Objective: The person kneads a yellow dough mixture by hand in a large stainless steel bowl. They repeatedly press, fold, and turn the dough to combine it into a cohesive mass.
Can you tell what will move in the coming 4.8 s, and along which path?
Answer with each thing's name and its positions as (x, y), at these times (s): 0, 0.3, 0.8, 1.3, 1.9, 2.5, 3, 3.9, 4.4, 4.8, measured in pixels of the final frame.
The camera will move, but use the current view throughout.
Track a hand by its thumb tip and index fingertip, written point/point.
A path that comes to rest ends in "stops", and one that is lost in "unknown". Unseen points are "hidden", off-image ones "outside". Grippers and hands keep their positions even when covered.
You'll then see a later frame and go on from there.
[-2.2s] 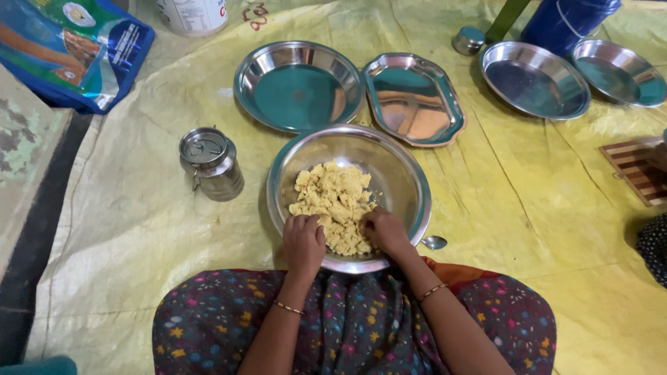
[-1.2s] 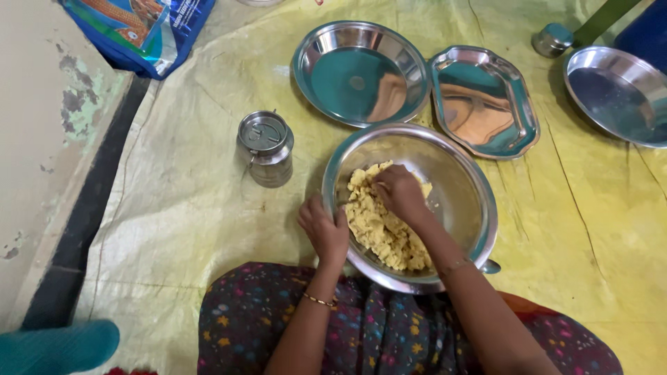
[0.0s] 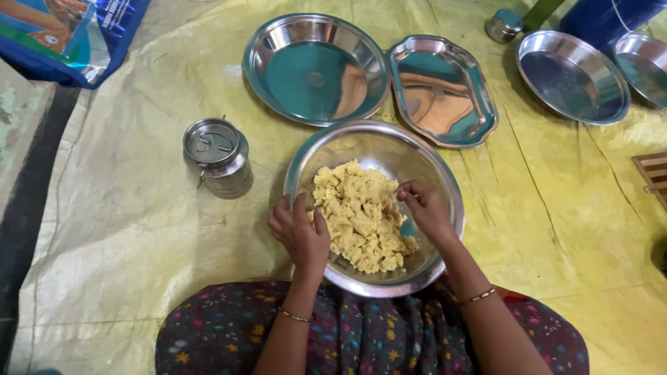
left hand: (319, 213)/(303, 195) (318, 214)/(304, 196) (305, 213)/(280, 201) (304, 212)/(285, 199) stops
right hand: (400, 193)/(397, 193) (390, 202)/(389, 200) (345, 186)/(352, 159) (364, 257)/(359, 212) (400, 197)/(408, 180) (381, 200)/(389, 186) (405, 197)/(407, 180) (417, 210)/(417, 200) (419, 209)/(417, 201) (415, 213)/(419, 202)

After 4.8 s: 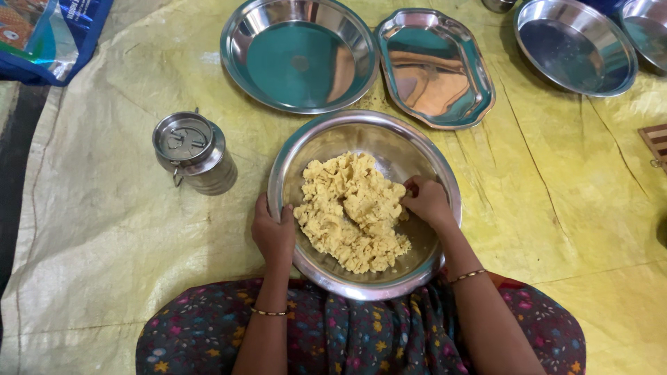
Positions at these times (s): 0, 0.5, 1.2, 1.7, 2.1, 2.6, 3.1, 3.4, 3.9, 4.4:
left hand: (288, 206)/(269, 192) (287, 205)/(270, 191) (290, 201)/(272, 183) (300, 206)/(292, 188) (304, 201)/(300, 187) (306, 201)/(302, 188) (306, 201)/(304, 189) (306, 201)/(303, 189) (298, 198)/(299, 187) (284, 201)/(270, 188)
right hand: (403, 201)/(408, 188) (399, 185)/(404, 171) (381, 188)/(385, 179) (373, 191)/(372, 187) (382, 173)/(366, 164) (383, 174)/(363, 162) (369, 185)/(373, 164) (376, 181)/(368, 173) (357, 176)/(354, 164) (293, 195)/(293, 193)

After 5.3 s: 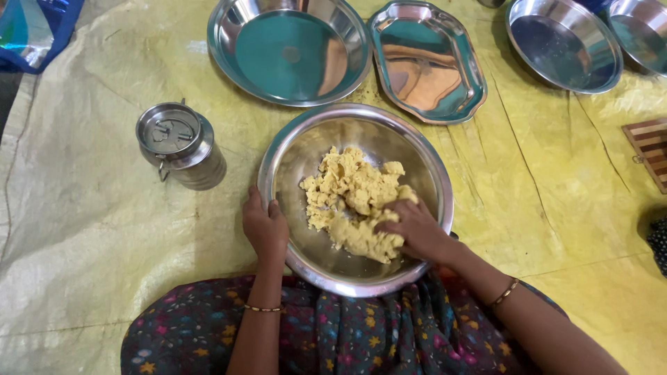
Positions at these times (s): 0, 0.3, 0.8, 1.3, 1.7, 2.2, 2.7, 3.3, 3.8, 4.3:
large stainless steel bowl: (355, 200) (353, 196) (351, 196) (357, 197) (356, 200) (354, 198) (361, 208) (356, 207) (342, 191) (348, 196)
yellow dough: (359, 203) (357, 199) (351, 199) (335, 197) (338, 200) (332, 192) (337, 202) (341, 199) (327, 188) (333, 194)
left hand: (273, 201)/(252, 185) (274, 200)/(250, 184) (272, 201)/(248, 184) (275, 203)/(252, 184) (276, 202)/(253, 184) (274, 202)/(251, 183) (279, 199)/(259, 178) (273, 202)/(255, 182) (261, 200)/(236, 182) (268, 200)/(242, 180)
right hand: (394, 248)/(376, 231) (404, 222)/(394, 197) (402, 213)/(386, 177) (341, 213)/(325, 181) (362, 206)/(359, 186) (320, 260)/(330, 213) (327, 260)/(322, 223) (369, 206)/(381, 180) (347, 206)/(371, 173) (370, 237)/(375, 188)

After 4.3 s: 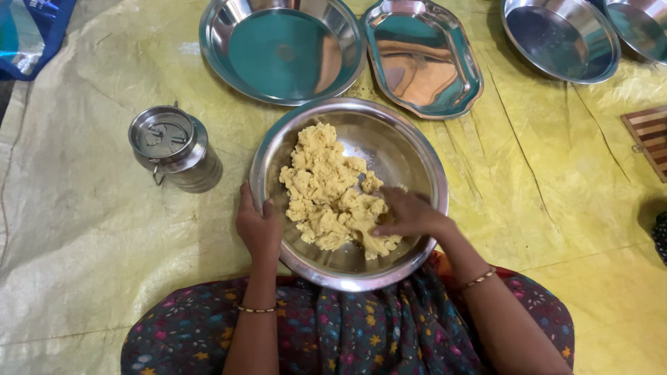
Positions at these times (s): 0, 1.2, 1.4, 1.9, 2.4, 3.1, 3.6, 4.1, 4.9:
right hand: (372, 234)/(375, 185) (376, 208)/(370, 172) (389, 191)/(387, 185) (332, 249)/(336, 217) (346, 220)/(352, 193) (338, 228)/(348, 188) (340, 248)/(339, 222) (370, 219)/(368, 203) (334, 256)/(332, 243)

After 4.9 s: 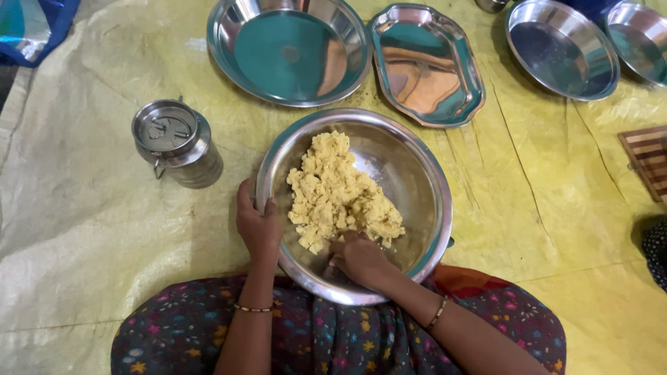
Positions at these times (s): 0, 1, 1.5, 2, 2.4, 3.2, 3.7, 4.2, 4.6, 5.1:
yellow dough: (339, 196) (340, 196) (335, 196) (333, 198) (334, 196) (340, 198) (341, 196) (338, 206) (344, 209) (345, 217)
left hand: (274, 199)/(247, 177) (273, 200)/(255, 181) (274, 202)/(258, 184) (274, 202)/(258, 184) (274, 202)/(260, 183) (276, 203)/(259, 183) (274, 203)/(259, 180) (276, 203)/(263, 185) (277, 205)/(266, 192) (279, 200)/(263, 186)
right hand: (331, 260)/(330, 247) (385, 174)/(392, 165) (336, 154)/(332, 148) (335, 170)/(324, 164) (347, 158)/(340, 153) (369, 169)/(365, 159) (357, 136)/(359, 133) (293, 216)/(289, 184) (346, 271)/(328, 260) (367, 159)/(368, 171)

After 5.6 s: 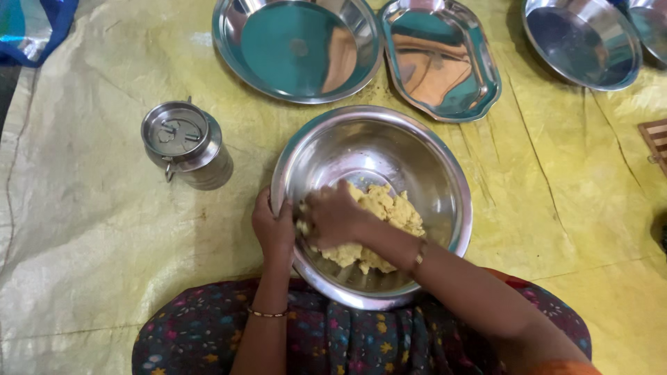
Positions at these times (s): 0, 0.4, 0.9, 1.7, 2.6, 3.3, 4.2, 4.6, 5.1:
yellow dough: (364, 227) (370, 231) (355, 204) (354, 219) (356, 221) (380, 223) (365, 210) (364, 208) (366, 215)
left hand: (288, 200)/(276, 186) (290, 204)/(278, 190) (292, 202)/(270, 186) (288, 203)/(270, 190) (295, 206)/(284, 191) (292, 207)/(276, 186) (304, 212)/(277, 182) stops
right hand: (308, 239)/(307, 219) (379, 277)/(355, 249) (356, 217)/(319, 183) (379, 243)/(348, 205) (319, 199)/(313, 167) (380, 266)/(379, 223) (348, 241)/(324, 208) (343, 203)/(337, 167) (347, 211)/(344, 182)

